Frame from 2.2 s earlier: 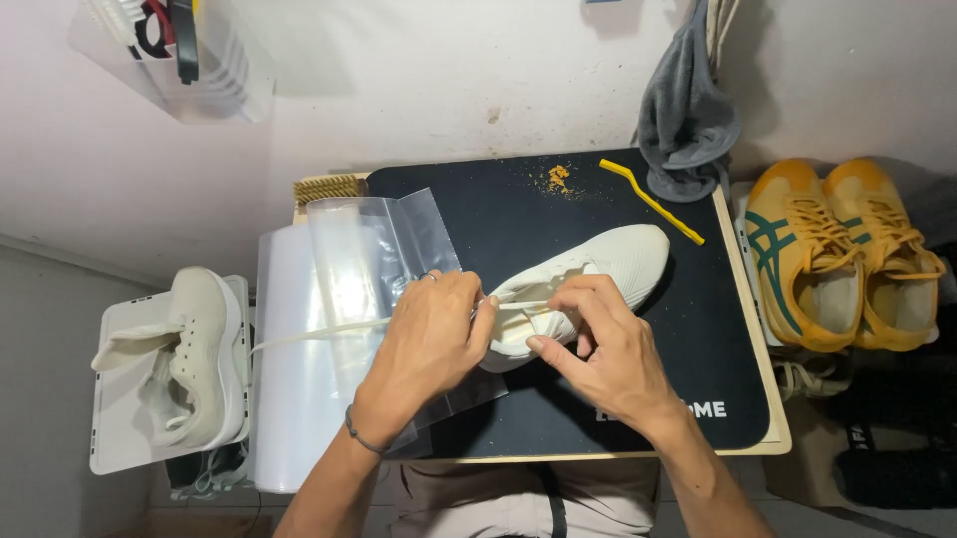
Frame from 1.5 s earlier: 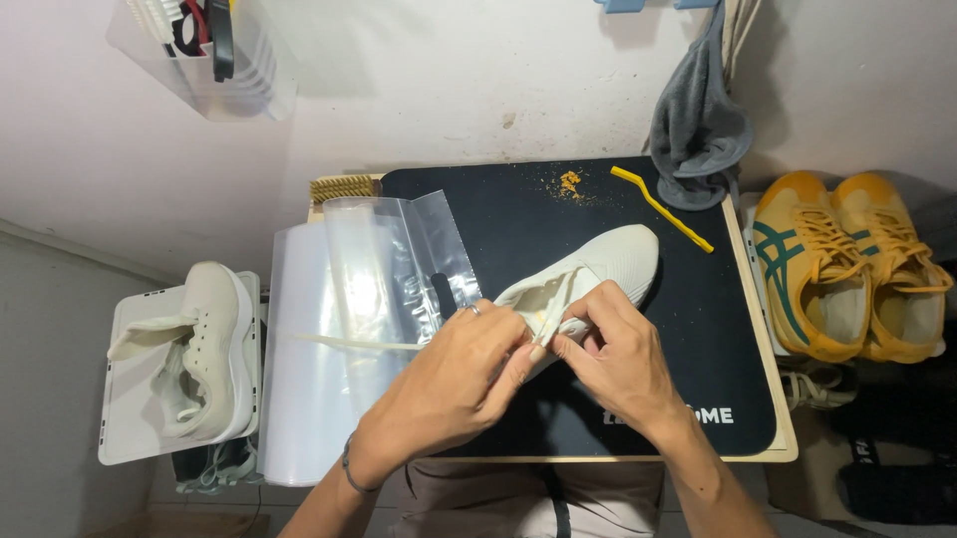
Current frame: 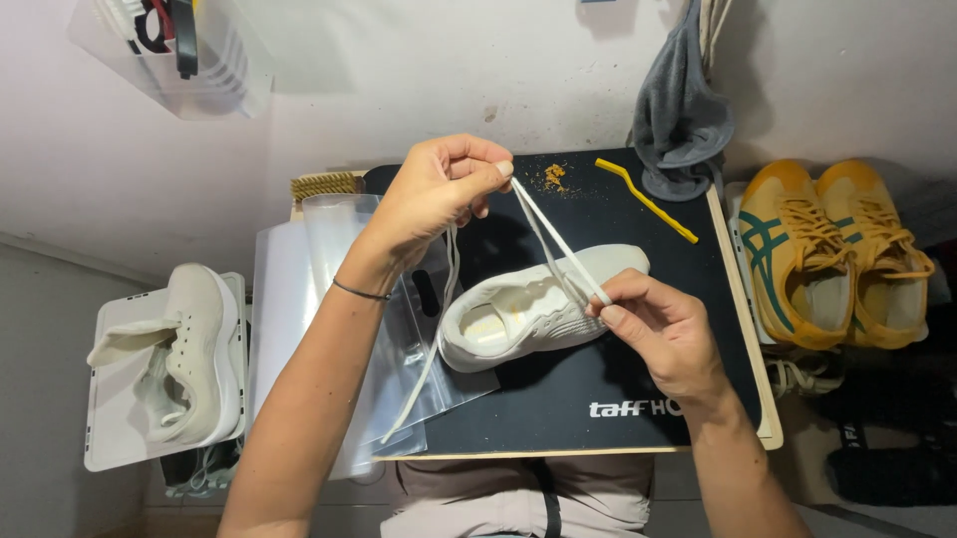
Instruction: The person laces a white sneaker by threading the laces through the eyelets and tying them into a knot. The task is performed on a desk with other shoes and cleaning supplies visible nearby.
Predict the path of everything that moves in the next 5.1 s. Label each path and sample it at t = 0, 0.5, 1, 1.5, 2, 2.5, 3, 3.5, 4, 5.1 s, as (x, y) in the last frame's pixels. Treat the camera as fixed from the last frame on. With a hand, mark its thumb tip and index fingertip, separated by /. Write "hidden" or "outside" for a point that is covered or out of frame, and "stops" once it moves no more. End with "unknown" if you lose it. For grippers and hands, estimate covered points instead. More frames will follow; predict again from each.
white shoelace: (535, 221) (531, 263) (575, 324) (553, 296) (554, 314) (578, 296) (570, 260) (573, 242) (551, 249) (528, 245)
left hand: (508, 170)/(507, 164) (493, 177)/(490, 150) (547, 282)/(549, 280) (541, 263)/(542, 276) (547, 267)/(536, 267) (566, 222)/(563, 221) (558, 209)/(568, 201) (482, 304)/(486, 280) (466, 293)/(483, 268) (540, 314)/(531, 325)
right hand: (606, 311)/(596, 307) (644, 337)/(647, 378) (618, 365)/(633, 392) (586, 315)/(581, 311) (588, 368)/(589, 385) (666, 328)/(660, 307) (562, 244)/(558, 259) (573, 241)/(563, 250) (551, 256)/(544, 265) (538, 238)/(543, 227)

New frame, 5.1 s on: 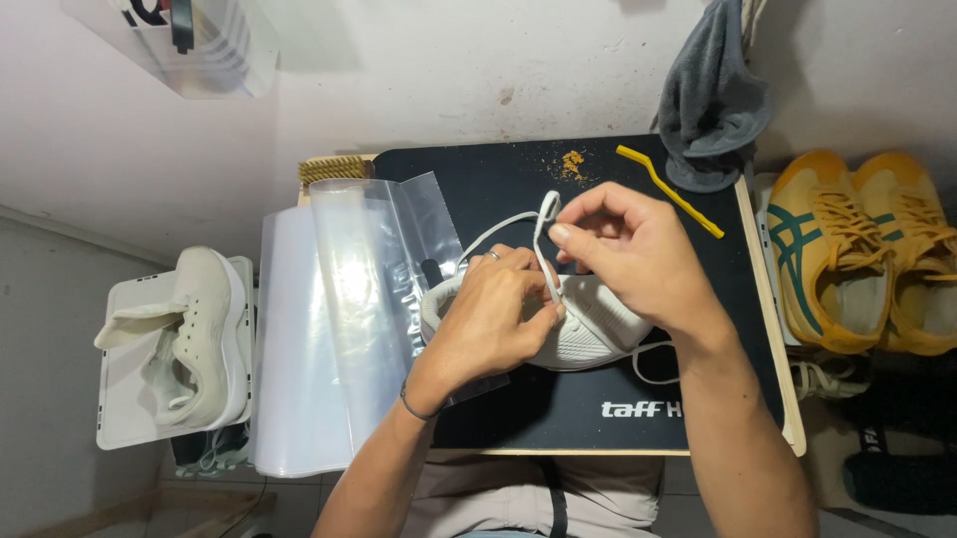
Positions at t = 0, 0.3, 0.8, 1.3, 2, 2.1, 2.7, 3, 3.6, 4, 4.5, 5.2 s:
white knit sneaker: (565, 321) (563, 324) (548, 331) stops
white shoelace: (543, 239) (552, 264) (567, 256) (561, 256) (561, 288) (568, 288) (553, 272) (560, 259) (580, 223) (569, 235) (559, 259) (548, 231)
left hand: (553, 313)/(542, 324) (555, 307)/(548, 320) (575, 288)/(570, 299) (572, 264)/(574, 270) (568, 256)/(576, 260) (576, 260)/(583, 267) (563, 251)/(575, 271) (572, 258)/(579, 292) (587, 277)/(566, 294) (579, 247)/(578, 266) (565, 212)/(579, 245) (537, 130)/(588, 176)
right hand: (554, 232)/(560, 220) (584, 281)/(575, 281) (560, 317)/(558, 318) (555, 319)/(557, 325) (566, 334)/(563, 329) (568, 290)/(561, 295) (555, 287)/(548, 297) (562, 306)/(566, 318) (567, 307)/(565, 298) (567, 281)/(567, 290) (559, 274)/(560, 289) (607, 339)/(600, 327)

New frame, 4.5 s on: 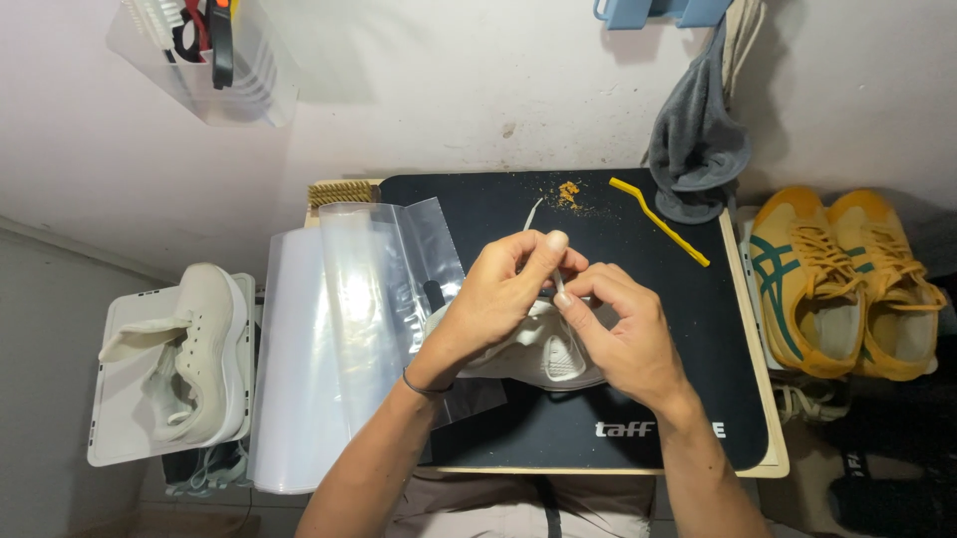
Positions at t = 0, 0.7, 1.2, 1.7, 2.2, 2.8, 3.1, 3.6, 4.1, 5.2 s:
white shoelace: (559, 281) (550, 255) (570, 222) (494, 190) (457, 204) (499, 205) (485, 212) (429, 264) (420, 281) (468, 286)
left hand: (566, 238)/(578, 269) (545, 168)/(589, 208) (529, 88)/(578, 125) (442, 72)/(496, 85) (365, 117)/(403, 104) (470, 243)/(440, 231) (528, 297)/(523, 260) (489, 270)/(508, 316) (439, 276)/(456, 234) (340, 271)/(385, 238)
right hand: (559, 295)/(559, 310) (602, 357)/(596, 346) (653, 89)/(644, 89) (529, 59)/outside (467, 235)/(466, 259) (495, 189)/(484, 217) (469, 204)/(468, 243) (422, 272)/(428, 301) (465, 300)/(453, 292) (545, 284)/(547, 310)

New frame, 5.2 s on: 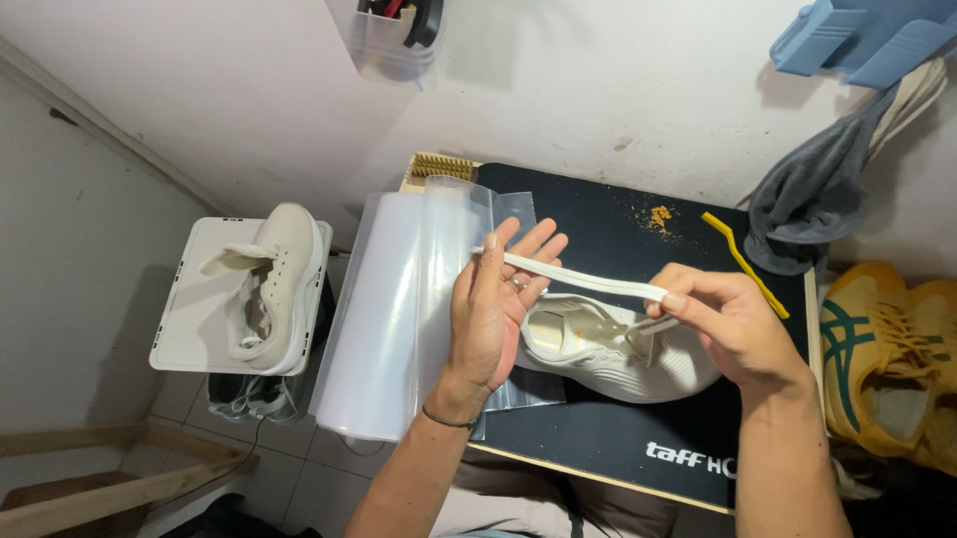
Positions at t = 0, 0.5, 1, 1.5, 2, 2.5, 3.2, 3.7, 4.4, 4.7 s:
white shoelace: (591, 281) (590, 264) (592, 268) (578, 265) (584, 276) (542, 256) (476, 247) (521, 262) (499, 245) (496, 257)
left hand: (490, 239)/(515, 219) (536, 262)/(530, 249) (605, 304)/(624, 281) (605, 268)/(612, 244) (521, 234)/(552, 223) (446, 214)/(479, 207) (463, 226)/(488, 207) (427, 229)/(462, 215) (482, 233)/(523, 229) (469, 231)/(504, 231)
right hand: (662, 296)/(656, 322) (636, 265)/(635, 304) (617, 268)/(608, 306) (609, 281)/(601, 312) (635, 307)/(634, 335) (597, 261)/(589, 297) (473, 263)/(478, 285) (595, 283)/(598, 311) (530, 262)/(505, 233) (511, 273)/(511, 288)

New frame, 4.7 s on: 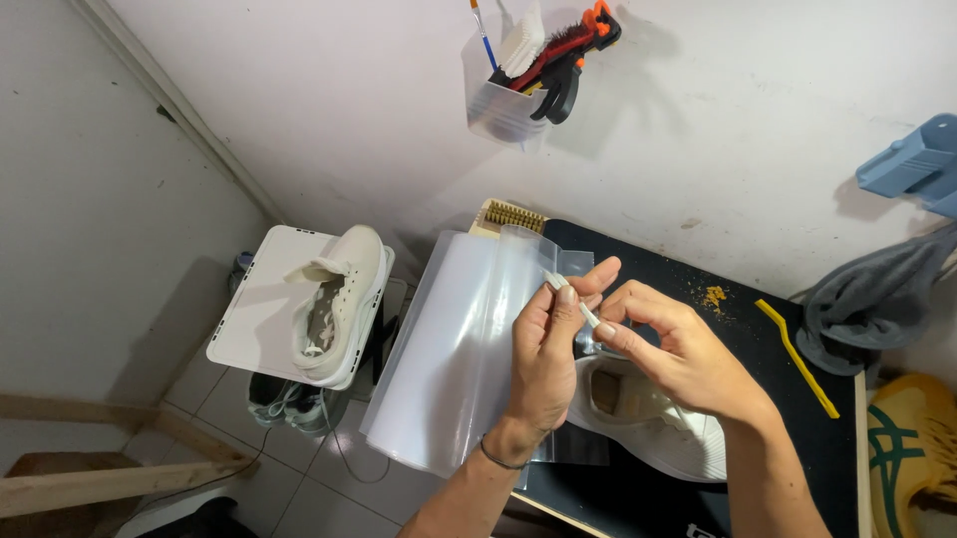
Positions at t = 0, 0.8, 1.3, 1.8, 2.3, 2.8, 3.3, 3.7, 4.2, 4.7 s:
white shoelace: (586, 314) (584, 307) (572, 291) (573, 279) (578, 262) (578, 259) (576, 257) (588, 246) (543, 287) (546, 316)
left hand: (570, 287)/(600, 292) (551, 276)/(585, 280) (561, 271)/(590, 266) (567, 269)/(593, 257) (542, 228)/(573, 219) (517, 202)/(546, 191) (501, 199)/(536, 187) (374, 166)/(393, 152) (356, 146)/(361, 130) (412, 157)/(425, 156)
right hand: (597, 330)/(590, 344) (605, 322)/(605, 343) (578, 303)/(580, 286) (578, 291)/(577, 290) (599, 269)/(597, 276) (628, 270)/(625, 284) (638, 274)/(632, 284) (724, 290)/(731, 309) (742, 438)/(723, 442) (726, 435)/(710, 424)

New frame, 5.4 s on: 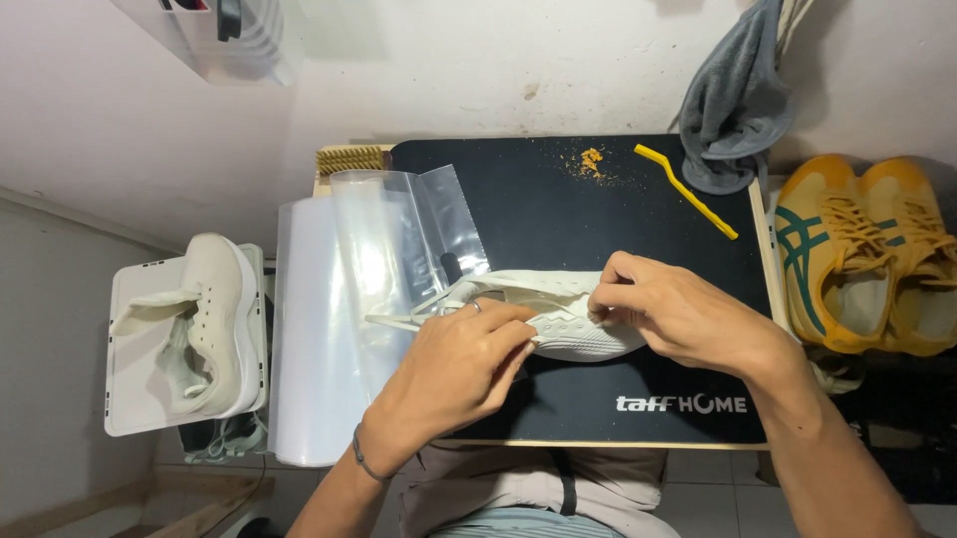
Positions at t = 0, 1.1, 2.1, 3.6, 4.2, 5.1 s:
white knit sneaker: (553, 315) (554, 316) (591, 318) (588, 305) (587, 305) (563, 327)
white shoelace: (449, 299) (385, 298) (368, 280) (541, 285) (511, 307) (419, 279)
left hand: (525, 345)/(531, 343) (234, 211)/(275, 230) (163, 200)/(183, 187) (498, 291)/(499, 290) (449, 327)/(458, 328) (418, 219)/(457, 219)
right hand: (608, 312)/(599, 325) (619, 274)/(597, 274) (672, 279)/(653, 287) (675, 255)/(654, 257) (671, 256)/(655, 258) (543, 247)/(520, 241)

